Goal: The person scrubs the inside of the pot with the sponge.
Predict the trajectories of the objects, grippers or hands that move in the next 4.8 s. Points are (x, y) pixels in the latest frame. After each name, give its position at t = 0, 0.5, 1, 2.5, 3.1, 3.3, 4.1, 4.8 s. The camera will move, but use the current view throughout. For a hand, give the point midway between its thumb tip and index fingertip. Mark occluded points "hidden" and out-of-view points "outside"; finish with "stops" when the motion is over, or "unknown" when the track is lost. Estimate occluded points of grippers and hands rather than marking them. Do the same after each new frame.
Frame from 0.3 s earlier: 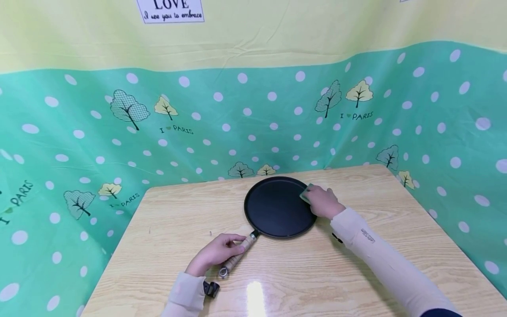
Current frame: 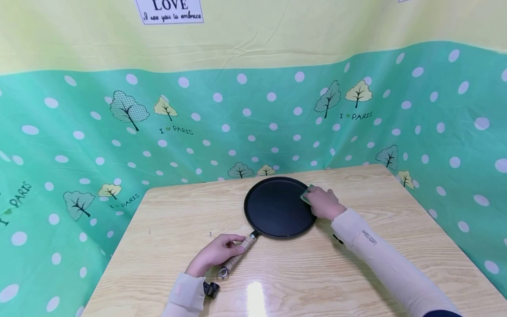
green and yellow sponge: (308, 195) (310, 197) (311, 198) (312, 204) (312, 207) (312, 209) (311, 214) (311, 220)

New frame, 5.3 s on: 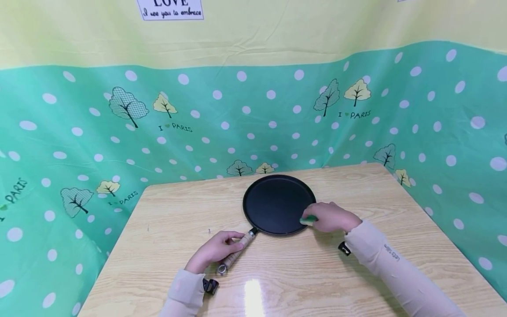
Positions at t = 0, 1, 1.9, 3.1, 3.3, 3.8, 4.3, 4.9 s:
green and yellow sponge: (309, 220) (308, 223) (304, 225) (298, 228) (295, 228) (289, 229) (285, 229) (282, 229)
right hand: (306, 225) (304, 227) (301, 229) (295, 233) (292, 233) (285, 234) (281, 234) (278, 235)

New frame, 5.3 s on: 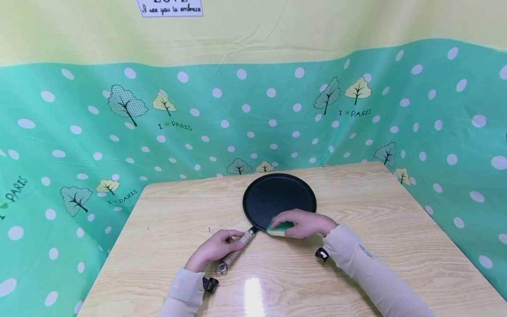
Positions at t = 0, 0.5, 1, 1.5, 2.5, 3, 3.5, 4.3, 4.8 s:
green and yellow sponge: (280, 228) (277, 228) (274, 228) (270, 228) (267, 227) (265, 227) (264, 226) (259, 225) (256, 223)
right hand: (276, 234) (274, 233) (270, 233) (266, 232) (261, 231) (260, 230) (258, 229) (252, 228) (249, 226)

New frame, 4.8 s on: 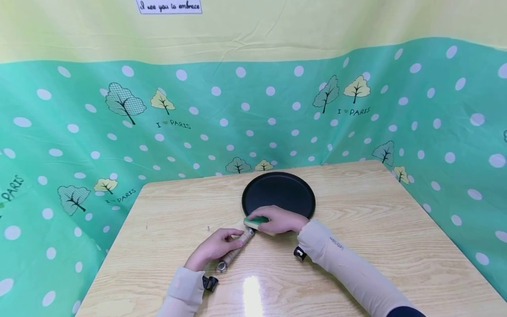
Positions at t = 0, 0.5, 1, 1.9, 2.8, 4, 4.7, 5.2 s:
green and yellow sponge: (255, 222) (253, 220) (251, 218) (248, 216) (246, 211) (244, 207) (243, 203) (244, 201)
right hand: (248, 225) (246, 223) (243, 221) (241, 217) (239, 213) (237, 209) (236, 203) (236, 202)

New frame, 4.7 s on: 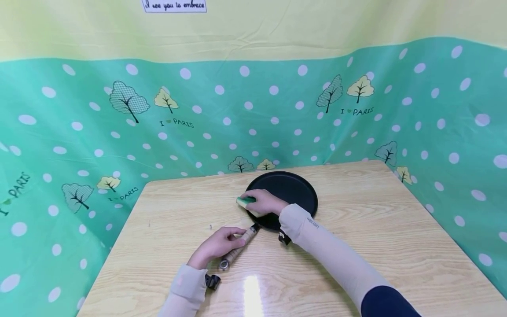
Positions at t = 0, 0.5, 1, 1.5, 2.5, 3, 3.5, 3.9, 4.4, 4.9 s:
green and yellow sponge: (246, 202) (246, 201) (246, 198) (248, 195) (252, 188) (257, 184) (257, 182) (257, 182) (258, 181) (261, 180)
right hand: (239, 202) (239, 201) (239, 199) (241, 196) (247, 195) (254, 191) (253, 189) (253, 189) (255, 187) (258, 186)

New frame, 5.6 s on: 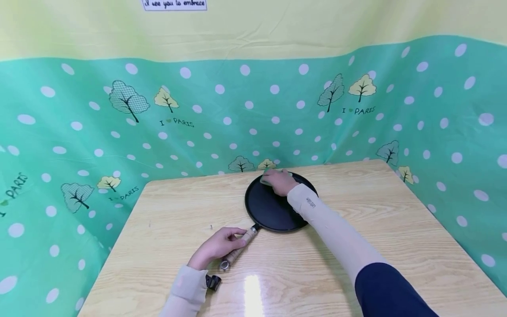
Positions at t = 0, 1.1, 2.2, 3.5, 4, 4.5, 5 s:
green and yellow sponge: (268, 177) (275, 176) (282, 176) (290, 176) (294, 176) (298, 176) (300, 177)
right hand: (264, 183) (272, 181) (279, 180) (289, 181) (293, 182) (296, 183) (297, 184)

